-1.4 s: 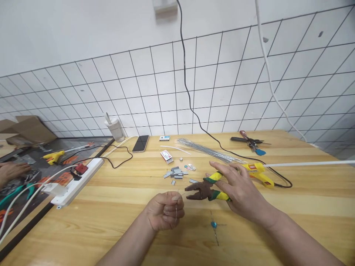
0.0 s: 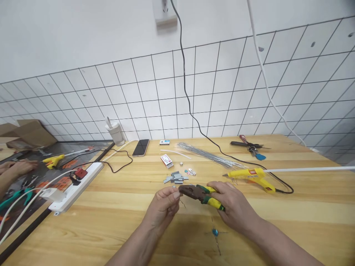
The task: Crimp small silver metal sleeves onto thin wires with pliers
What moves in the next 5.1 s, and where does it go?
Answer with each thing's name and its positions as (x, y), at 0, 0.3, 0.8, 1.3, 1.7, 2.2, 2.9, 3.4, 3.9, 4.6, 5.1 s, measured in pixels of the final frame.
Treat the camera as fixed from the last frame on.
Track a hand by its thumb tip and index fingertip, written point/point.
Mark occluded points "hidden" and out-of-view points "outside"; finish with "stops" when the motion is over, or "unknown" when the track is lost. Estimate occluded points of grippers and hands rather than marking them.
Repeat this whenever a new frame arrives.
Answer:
yellow-green handled pliers: (204, 196) (198, 197) (201, 194) (204, 195) (204, 199) (205, 201) (208, 196) (210, 193) (206, 199) (207, 194) (209, 188)
thin bent wire piece: (181, 199) (173, 185) (172, 184) (178, 204) (179, 206) (179, 210) (178, 200) (175, 199) (178, 205) (177, 192) (177, 191)
left hand: (179, 194)/(179, 196) (174, 190)/(177, 189) (172, 186)/(174, 187) (175, 197)/(174, 200) (177, 203)/(179, 203) (176, 207)/(175, 210) (179, 196)/(179, 199) (176, 196)/(175, 200) (178, 202)/(177, 209) (176, 191)/(177, 198) (175, 190)/(177, 197)
right hand: (219, 200)/(207, 200) (214, 210)/(200, 211) (220, 213)/(199, 203) (227, 204)/(207, 197) (229, 208)/(207, 198) (231, 209)/(207, 199) (230, 203)/(210, 200) (234, 200)/(213, 194) (233, 207)/(207, 200) (229, 200)/(212, 196) (232, 195)/(214, 190)

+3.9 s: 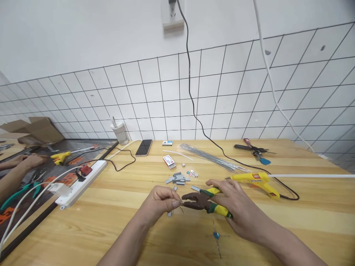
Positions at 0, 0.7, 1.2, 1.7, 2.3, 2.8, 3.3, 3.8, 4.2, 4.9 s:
yellow-green handled pliers: (207, 201) (209, 196) (211, 190) (209, 194) (208, 196) (207, 197) (211, 187) (207, 191) (207, 192) (206, 194)
thin bent wire piece: (180, 205) (180, 192) (179, 191) (177, 194) (176, 196) (176, 192) (174, 191) (173, 198) (175, 202) (175, 204)
left hand: (181, 202)/(179, 209) (178, 191)/(179, 198) (177, 190)/(179, 197) (179, 194)/(180, 198) (179, 197)/(180, 201) (176, 192)/(178, 198) (176, 190)/(176, 196) (177, 194)/(175, 198) (178, 197)/(176, 201) (178, 201)/(175, 204)
right hand: (236, 210)/(209, 202) (232, 203)/(214, 198) (234, 198)/(217, 192) (227, 192)/(218, 193) (225, 192)/(218, 196) (228, 201)/(213, 200) (236, 205)/(214, 196) (229, 190)/(219, 190) (227, 190)/(217, 189) (224, 189)/(218, 190)

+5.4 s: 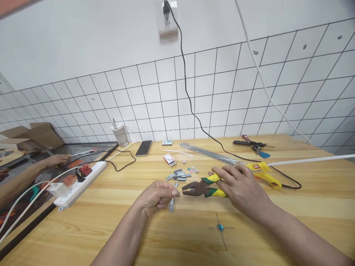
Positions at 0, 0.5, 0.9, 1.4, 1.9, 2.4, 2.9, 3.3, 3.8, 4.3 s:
yellow-green handled pliers: (207, 188) (208, 189) (208, 190) (208, 190) (208, 191) (207, 192) (209, 191) (215, 187) (212, 183) (210, 185)
thin bent wire piece: (176, 197) (176, 199) (177, 199) (176, 199) (177, 199) (177, 199) (178, 185) (181, 185) (178, 191) (179, 194)
left hand: (178, 193)/(175, 198) (177, 195)/(175, 200) (178, 196)/(175, 201) (178, 196)/(175, 201) (178, 196)/(176, 201) (179, 195)/(178, 200) (180, 186)/(181, 192) (181, 186)/(182, 192) (181, 185)/(176, 192) (180, 190)/(177, 196)
right hand: (225, 181)/(219, 184) (221, 181)/(219, 185) (224, 181)/(219, 185) (225, 182)/(220, 186) (224, 182)/(222, 187) (229, 185)/(221, 190) (231, 196)/(221, 204) (236, 194)/(220, 200) (235, 178)/(224, 179) (232, 178)/(223, 181)

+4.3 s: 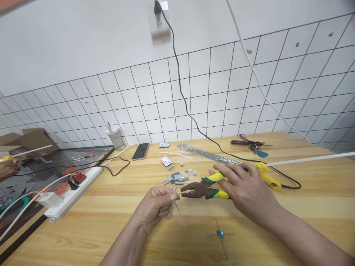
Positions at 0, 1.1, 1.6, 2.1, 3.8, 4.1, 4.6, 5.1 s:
yellow-green handled pliers: (209, 188) (216, 196) (210, 188) (210, 190) hidden (212, 186) (210, 188) (210, 190)
thin bent wire piece: (176, 200) (177, 195) (174, 200) (175, 205) (173, 193) (171, 192) (172, 199) (173, 200)
left hand: (177, 196)/(174, 202) (177, 195)/(179, 202) (176, 195)/(173, 202) (177, 201)/(172, 208) (175, 193)/(174, 199) (173, 190)/(169, 198) (172, 195)/(166, 204) (174, 199)/(165, 206)
right hand: (231, 181)/(222, 184) (242, 201)/(228, 207) (236, 182)/(226, 184) (232, 181)/(224, 185) unknown

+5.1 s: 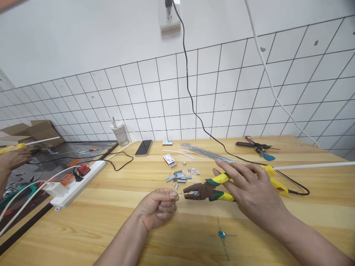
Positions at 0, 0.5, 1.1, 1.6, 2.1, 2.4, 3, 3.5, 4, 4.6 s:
yellow-green handled pliers: (213, 190) (215, 190) (215, 189) (214, 192) (215, 192) (214, 191) (217, 193) (215, 180) (214, 181) (221, 180)
thin bent wire piece: (176, 198) (176, 199) (177, 200) (177, 201) (177, 201) (177, 200) (176, 195) (177, 190) (198, 214) (194, 198)
left hand: (176, 197)/(168, 203) (176, 199)/(168, 203) (177, 200)/(169, 203) (178, 200)/(167, 203) (179, 201)/(169, 203) (179, 195)/(171, 202) (181, 189)/(179, 196) (176, 183)/(180, 188) (198, 203)/(202, 214) (195, 196)/(194, 194)
right hand: (233, 182)/(225, 185) (234, 181)/(224, 183) (233, 180)/(224, 183) (232, 182)/(225, 186) (235, 182)/(227, 187) (239, 184)/(228, 190) (247, 201)/(228, 204) (236, 196)/(217, 192) (208, 202)/(213, 207) (209, 194)/(210, 201)

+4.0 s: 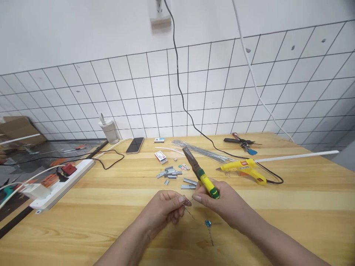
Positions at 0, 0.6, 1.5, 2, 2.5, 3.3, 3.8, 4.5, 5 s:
yellow-green handled pliers: (201, 175) (207, 174) (205, 172) (203, 176) (204, 175) (198, 193) (201, 180) (201, 174) (200, 172)
thin bent wire piece: (186, 206) (183, 191) (179, 189) (182, 190) (183, 197) (183, 202) (184, 193) (183, 192) (177, 187)
left hand: (186, 196)/(190, 206) (183, 190)/(183, 188) (181, 191)/(180, 187) (183, 192)/(181, 188) (182, 200)/(180, 195) (183, 201)/(184, 197) (182, 194)/(182, 190) (184, 197)/(182, 194) (178, 185)/(177, 188)
right hand: (196, 195)/(200, 199) (197, 187)/(197, 193) (194, 187)/(195, 192) (191, 194)/(195, 200) (194, 196)/(197, 201) (197, 200)/(192, 203) (194, 194)/(194, 198) (190, 194)/(196, 199) (191, 189)/(189, 186)

